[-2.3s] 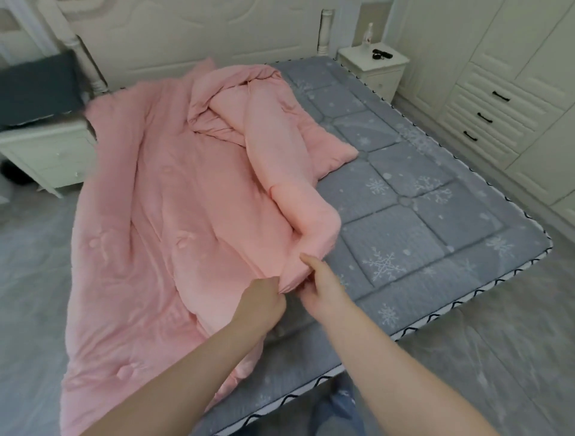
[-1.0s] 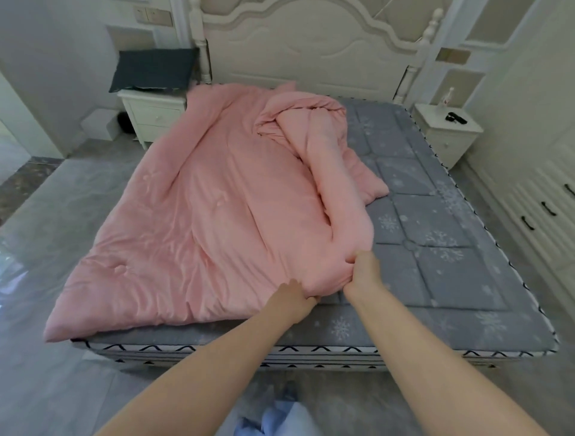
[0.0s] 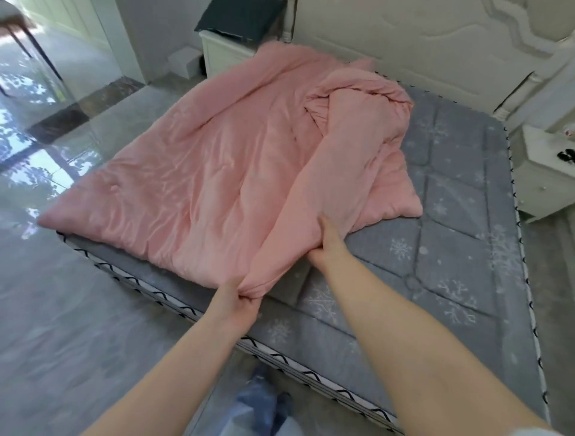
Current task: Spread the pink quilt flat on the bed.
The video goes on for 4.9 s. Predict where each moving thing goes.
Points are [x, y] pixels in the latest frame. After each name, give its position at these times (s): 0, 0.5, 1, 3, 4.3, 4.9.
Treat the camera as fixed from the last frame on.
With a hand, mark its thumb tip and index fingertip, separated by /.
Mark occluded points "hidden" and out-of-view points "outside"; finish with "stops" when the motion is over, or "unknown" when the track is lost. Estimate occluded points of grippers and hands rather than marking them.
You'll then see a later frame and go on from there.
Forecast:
pink quilt: [256, 166] [264, 162] [263, 160] [283, 176] [462, 314] [534, 332]
left hand: [252, 281]/[248, 269] [334, 229]/[343, 240] [301, 240]/[297, 241] [363, 270]/[377, 273] outside outside
right hand: [313, 212]/[305, 216] [345, 238]/[345, 235] [374, 208]/[359, 216] [420, 267]/[397, 264] outside/[505, 429] outside

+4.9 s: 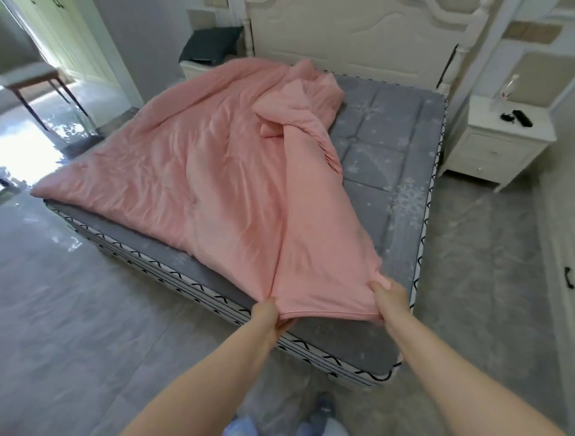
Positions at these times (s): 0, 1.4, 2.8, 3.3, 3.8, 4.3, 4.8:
pink quilt: [234, 175] [283, 198] [323, 227] [257, 188] stops
left hand: [281, 303]/[284, 299] [351, 322]/[349, 320] [406, 397]/[412, 393] [449, 338]/[454, 336] [531, 253]/[541, 250] [506, 199]/[512, 197] [493, 137]/[491, 136]
right hand: [370, 283]/[373, 275] [410, 334]/[400, 334] [461, 390]/[450, 384] [490, 323]/[480, 316] [565, 243]/[556, 233] [544, 186]/[539, 179] [525, 121]/[522, 114]

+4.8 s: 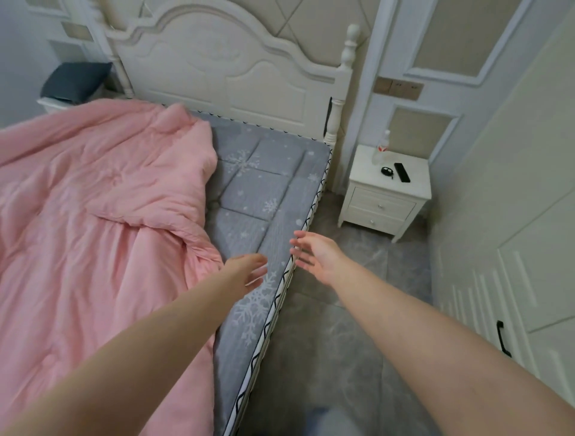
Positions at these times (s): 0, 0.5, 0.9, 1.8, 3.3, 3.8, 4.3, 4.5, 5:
pink quilt: [94, 229] [94, 229] [94, 229] [101, 180] [198, 136] [239, 116] [225, 115] [222, 117] [247, 108]
left hand: [267, 261]/[263, 261] [264, 207]/[263, 207] [228, 200]/[229, 203] [169, 202]/[163, 220] [271, 147]/[272, 163] [323, 136]/[320, 128] [314, 140]/[320, 135] [311, 143]/[316, 138] [311, 121]/[305, 137]
right hand: [298, 244]/[293, 236] [292, 184]/[287, 179] [270, 177]/[264, 173] [229, 169]/[224, 166] [301, 163]/[291, 160] [301, 110]/[304, 129] [289, 109]/[299, 124] [301, 125]/[305, 129] [327, 120]/[318, 129]

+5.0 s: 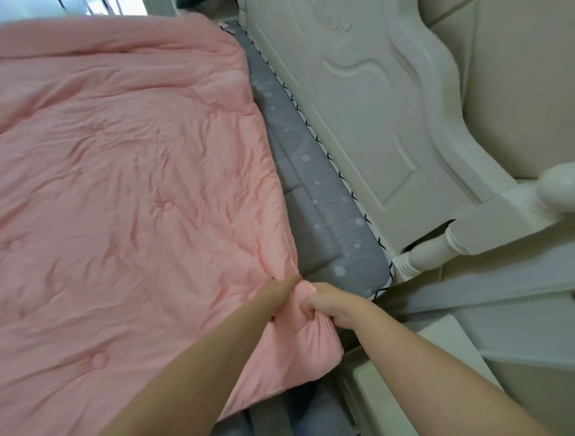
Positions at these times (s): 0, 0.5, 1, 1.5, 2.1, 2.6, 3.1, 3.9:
pink quilt: [126, 193] [178, 213] [218, 226] [258, 232] [255, 235] [242, 240] [211, 254] [96, 271]
left hand: [301, 273]/[277, 284] [324, 290]/[317, 304] [368, 271]/[363, 284] [377, 281]/[372, 285] [335, 304]/[334, 289] [351, 298]/[352, 301] [283, 349]/[275, 314] [144, 420]/[141, 395]
right hand: [311, 318]/[291, 307] [296, 258]/[308, 257] [343, 234]/[346, 246] [386, 252]/[379, 233] [345, 242]/[350, 217] [367, 251]/[361, 229] [296, 331]/[292, 301] [175, 403]/[177, 368]

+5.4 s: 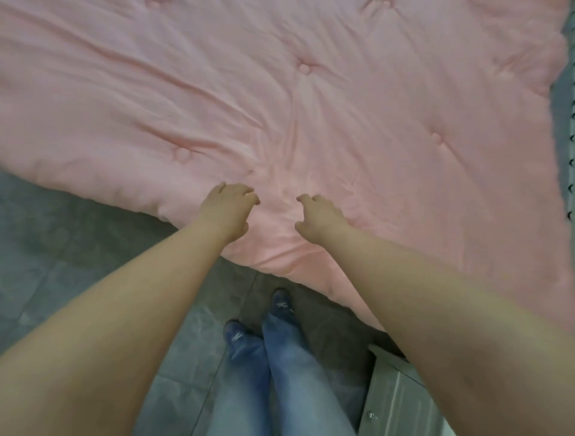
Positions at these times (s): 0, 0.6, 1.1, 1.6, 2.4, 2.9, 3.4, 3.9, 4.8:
pink quilt: [296, 117] [279, 128] [292, 48] [292, 48] [292, 48] [292, 48] [292, 48] [292, 48] outside
left hand: [245, 217]/[260, 196] [233, 231]/[234, 228] [231, 223]/[227, 219] [54, 155]/[62, 153] outside outside outside outside outside
right hand: [301, 221]/[302, 199] [288, 233]/[286, 231] [272, 232]/[268, 227] [198, 141]/[191, 145] outside outside outside outside outside

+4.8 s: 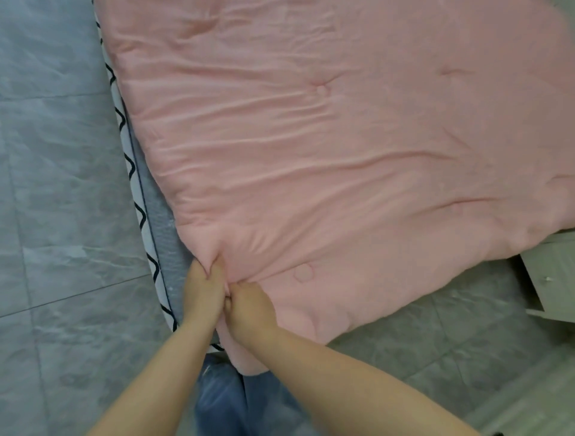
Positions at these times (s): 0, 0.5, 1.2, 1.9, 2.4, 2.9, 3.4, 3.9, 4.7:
pink quilt: [359, 126] [361, 130] [368, 45] [368, 45] [368, 45] [368, 45] [368, 45] [368, 45] outside
left hand: [221, 254]/[218, 258] [162, 261]/[149, 258] [63, 235]/[84, 230] unknown
right hand: [228, 294]/[232, 302] [189, 306]/[176, 288] [173, 213]/[155, 203] outside outside outside outside outside outside

